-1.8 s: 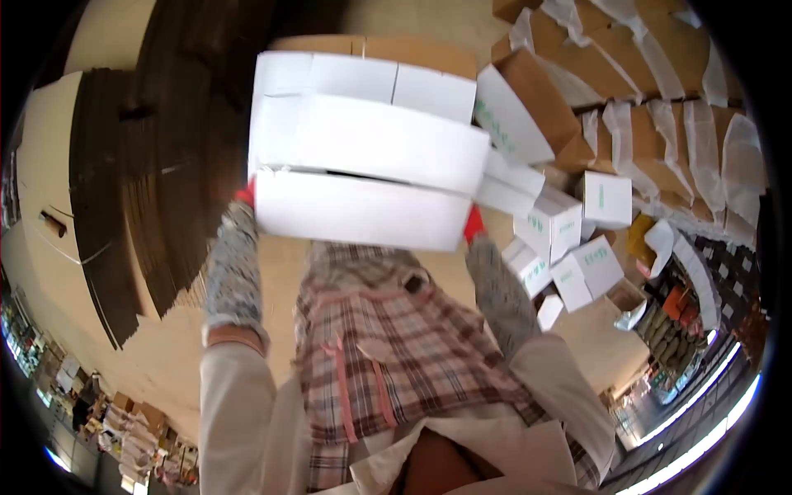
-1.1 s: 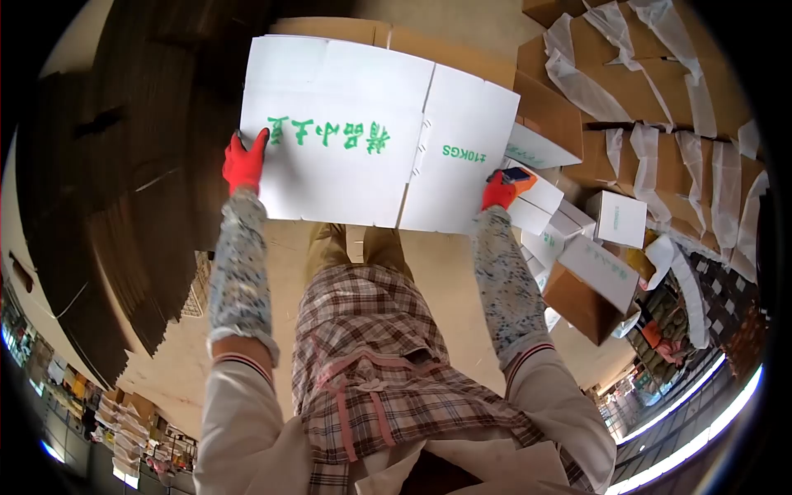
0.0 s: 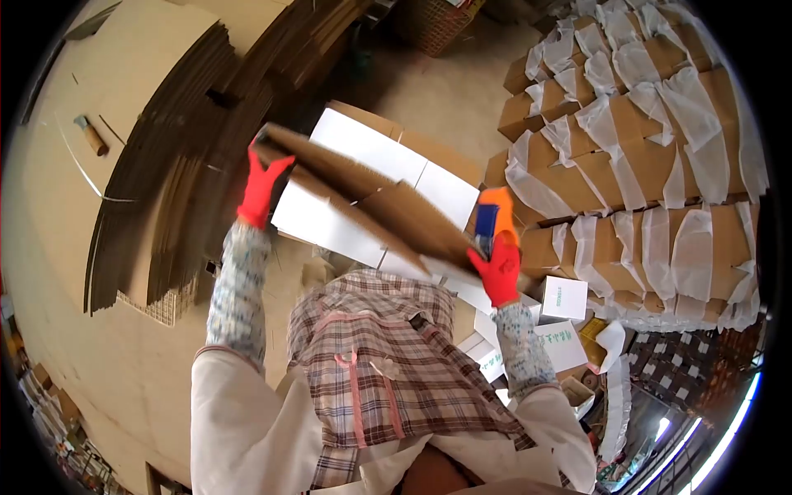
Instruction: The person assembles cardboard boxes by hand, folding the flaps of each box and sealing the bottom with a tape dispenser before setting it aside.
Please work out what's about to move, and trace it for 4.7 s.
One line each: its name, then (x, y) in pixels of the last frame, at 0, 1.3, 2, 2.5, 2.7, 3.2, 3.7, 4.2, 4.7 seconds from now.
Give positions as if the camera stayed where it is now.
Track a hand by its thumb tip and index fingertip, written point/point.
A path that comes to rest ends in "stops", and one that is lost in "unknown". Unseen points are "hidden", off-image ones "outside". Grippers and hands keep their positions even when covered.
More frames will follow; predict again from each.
orange and blue tape dispenser: (494, 219) (498, 177) (358, 225) (358, 212) (357, 215) (470, 278) (468, 262) (466, 251) (486, 242)
white cardboard box: (371, 204) (398, 218) (391, 196) (378, 236) (382, 231) (388, 232) (413, 246) (532, 261) (532, 261)
white cardboard box: (396, 155) (396, 155) (396, 155) (396, 155) (396, 155) (396, 155) (396, 155) (391, 184) (376, 202)
left hand: (288, 162)/(269, 141) (315, 166)/(311, 157) (332, 220)/(345, 207) (304, 197)/(291, 184) (292, 188)/(286, 177) (311, 187)/(309, 178) (340, 200)/(347, 208) (304, 175)/(287, 173) (229, 157)/(230, 139)
right hand: (472, 252)/(494, 236) (480, 201)/(485, 200) (374, 228)/(369, 221) (373, 216)/(369, 209) (370, 215)/(369, 216) (469, 282)/(470, 282) (446, 298)/(439, 301) (457, 247)/(460, 256) (498, 234)/(484, 236)

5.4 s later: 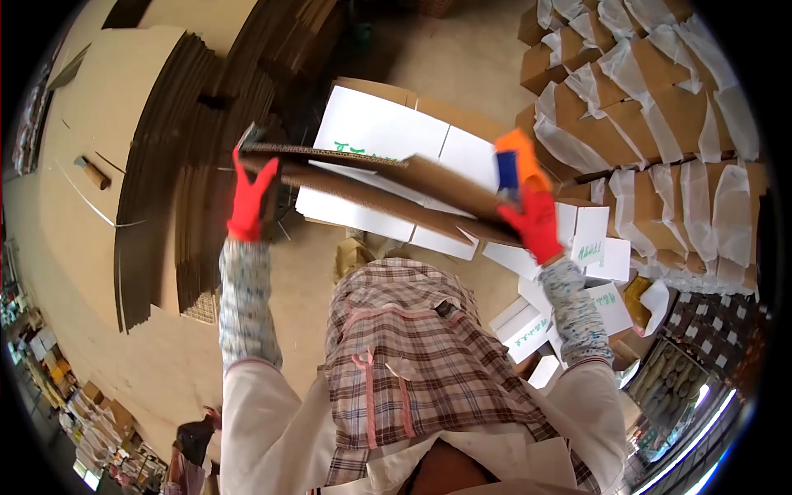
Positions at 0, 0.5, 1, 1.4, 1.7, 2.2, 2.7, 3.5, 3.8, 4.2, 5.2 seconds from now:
orange and blue tape dispenser: (517, 167) (515, 164) (412, 167) (451, 182) (367, 192) (390, 196) (380, 199) (539, 218) (580, 226) (502, 220) (469, 207)
white cardboard box: (377, 188) (424, 210) (423, 198) (409, 201) (411, 169) (411, 169) (418, 208) (396, 220) (504, 277) (501, 286) (493, 308)
white cardboard box: (402, 130) (402, 130) (402, 130) (402, 130) (402, 130) (402, 130) (402, 130) (402, 130) (402, 130) (404, 164) (360, 206)
left hand: (274, 161)/(255, 134) (368, 223)/(368, 199) (349, 198)/(332, 160) (330, 151)/(330, 144) (321, 146)/(328, 119) (278, 144)/(272, 147) (337, 174)/(324, 171) (318, 166)/(328, 172) (461, 272)/(469, 245) (323, 154)/(303, 156) (262, 172)/(245, 151)
right hand: (500, 208)/(517, 197) (499, 201)/(511, 161) (427, 206)/(446, 182) (443, 208)/(455, 184) (396, 210)/(387, 195) (417, 208)/(421, 196) (399, 207)/(401, 209) (487, 243)/(482, 246) (579, 229)/(569, 225) (494, 212)/(497, 217) (470, 240)/(484, 219)

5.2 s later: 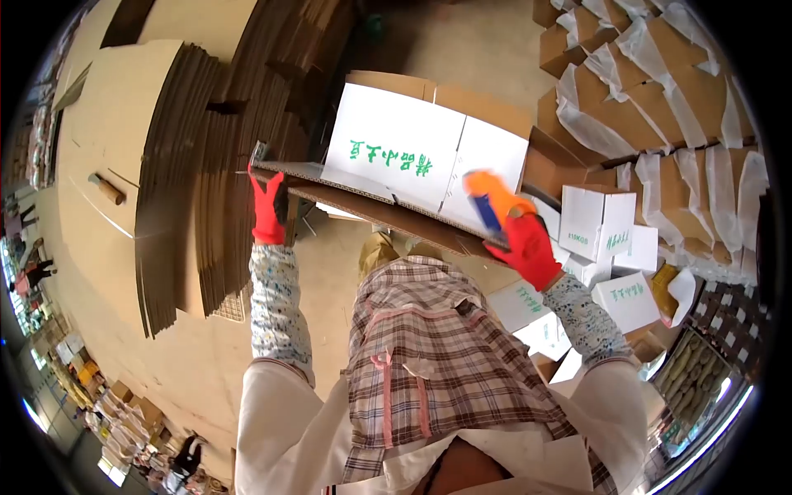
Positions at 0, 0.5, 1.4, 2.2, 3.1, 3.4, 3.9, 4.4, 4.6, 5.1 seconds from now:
orange and blue tape dispenser: (493, 202) (475, 74) (532, 129) (378, 200) (554, 266) (512, 244) (595, 194) (521, 207) (531, 214) (529, 218)
white cardboard box: (377, 208) (440, 190) (436, 180) (425, 148) (434, 195) (435, 199) (509, 241) (476, 269) stops
white cardboard box: (427, 142) (427, 142) (427, 142) (427, 142) (427, 142) (427, 142) (427, 142) (421, 159) (420, 163) (415, 173)
left hand: (276, 176)/(259, 156) (400, 193)/(394, 167) (335, 129)/(346, 125) (332, 159)/(337, 155) (350, 158)/(346, 154) (347, 157)/(342, 153) (459, 261)/(472, 243) (359, 151)/(347, 151) (352, 149)/(330, 143) (324, 149)/(318, 152)
right hand: (494, 236)/(509, 214) (474, 124)/(490, 103) (503, 169)/(515, 155) (427, 221)/(421, 201) (557, 268)/(552, 265) (519, 228)/(520, 223) (585, 199)/(575, 194) (515, 199)/(518, 204) (522, 203)/(521, 205) (534, 206)/(538, 205)

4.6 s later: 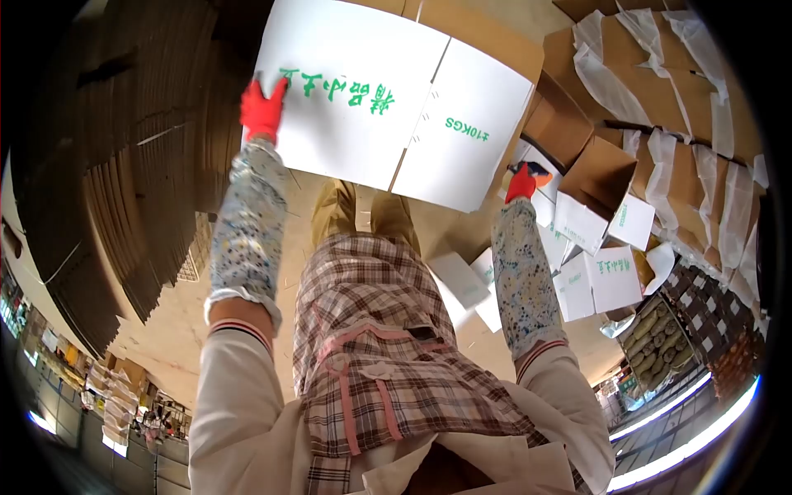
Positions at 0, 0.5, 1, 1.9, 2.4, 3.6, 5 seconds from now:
orange and blue tape dispenser: (530, 174) (527, 178) (553, 138) (625, 77) (476, 200) (596, 47) (310, 134)
white cardboard box: (390, 99) (386, 120) (366, 133) (400, 197) (410, 146) (395, 127) (398, 131)
left hand: (290, 83)/(261, 76) (244, 91)/(241, 92) (137, 121)/(139, 98) (184, 282)/(157, 221) (331, 182)/(324, 137) (226, 64)/(224, 48) (243, 98)/(238, 89)
right hand: (521, 159)/(518, 160) (535, 166)/(540, 164) (566, 165)/(557, 147) (546, 149)/(581, 131) (477, 225)/(497, 192) (514, 89)/(546, 75) (349, 148)/(356, 128)

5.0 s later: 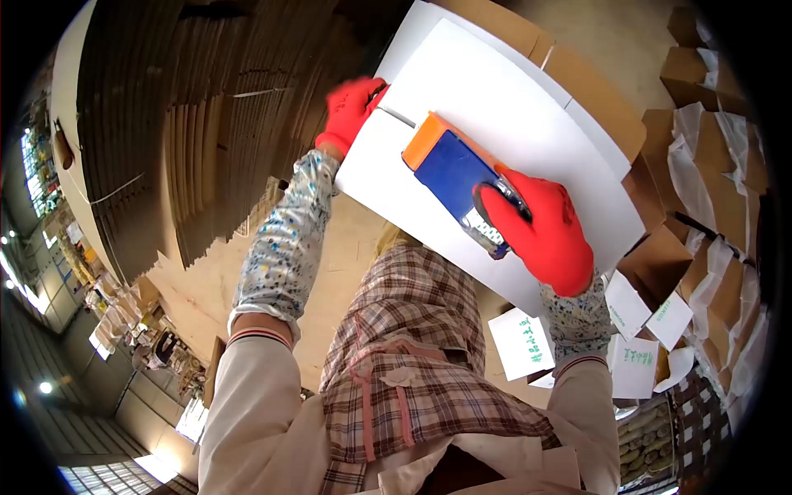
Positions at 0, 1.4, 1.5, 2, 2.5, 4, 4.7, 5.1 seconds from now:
orange and blue tape dispenser: (455, 176) (672, 362) (643, 280) (589, 253) (568, 298) (577, 198) (454, 204) (473, 240)
white cardboard box: (495, 167) (563, 263) (498, 338) stops
white cardboard box: (557, 68) (557, 68) (557, 68) (525, 167) (493, 340) (566, 285) (569, 176) (569, 176)
left hand: (369, 91)/(366, 80) (483, 217)/(516, 215) (525, 258)/(526, 210) (375, 91)/(375, 82) (280, 64)/(255, 34) (446, 175)/(438, 100) (415, 146)/(438, 45) (339, 100)/(367, 95)
right hand: (491, 207)/(499, 187) (666, 350)/(663, 337) (642, 293)/(639, 280) (599, 247)/(591, 245) (535, 365)/(576, 323) (592, 267)/(613, 245) (502, 224)/(493, 210) (521, 302)/(528, 264)

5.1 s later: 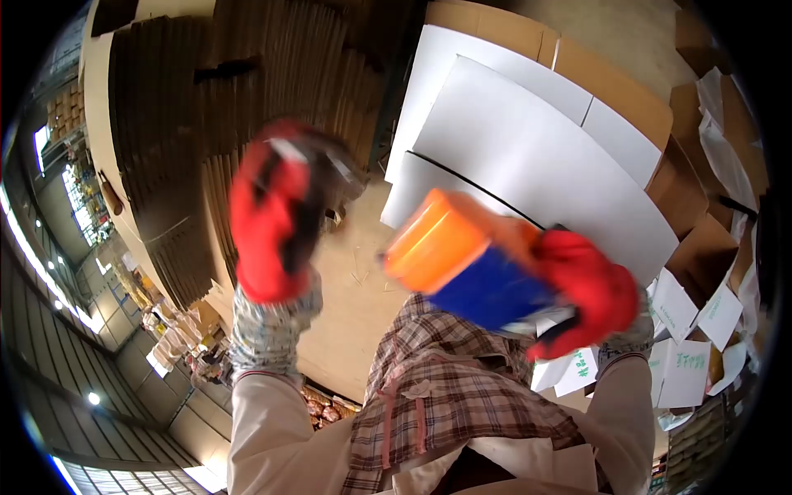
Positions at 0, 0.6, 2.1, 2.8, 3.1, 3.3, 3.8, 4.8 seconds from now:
orange and blue tape dispenser: (468, 262) (477, 222) (637, 229) (569, 288) (633, 272) (709, 235) (698, 303) (634, 209)
white cardboard box: (532, 173) (546, 200) (554, 349) (554, 349) (554, 349) (554, 349) (554, 349) hidden
white cardboard box: (551, 68) (551, 68) (521, 154) (445, 204) (444, 192) (474, 230) (503, 228) (521, 215)
left hand: (285, 176)/(321, 157) (422, 143)/(411, 127) (423, 104)/(401, 101) (300, 95)/(256, 75) (301, 129)/(258, 93) (258, 256)/(236, 167) (467, 230)/(455, 187) (439, 116)/(432, 91)
right hand: (523, 321)/(522, 283) (504, 256)/(501, 229) (623, 216)/(628, 228) (556, 356)/(585, 295) (594, 312)/(630, 295) (678, 292)/(689, 275) (614, 335)/(670, 285) (598, 227)/(620, 230)

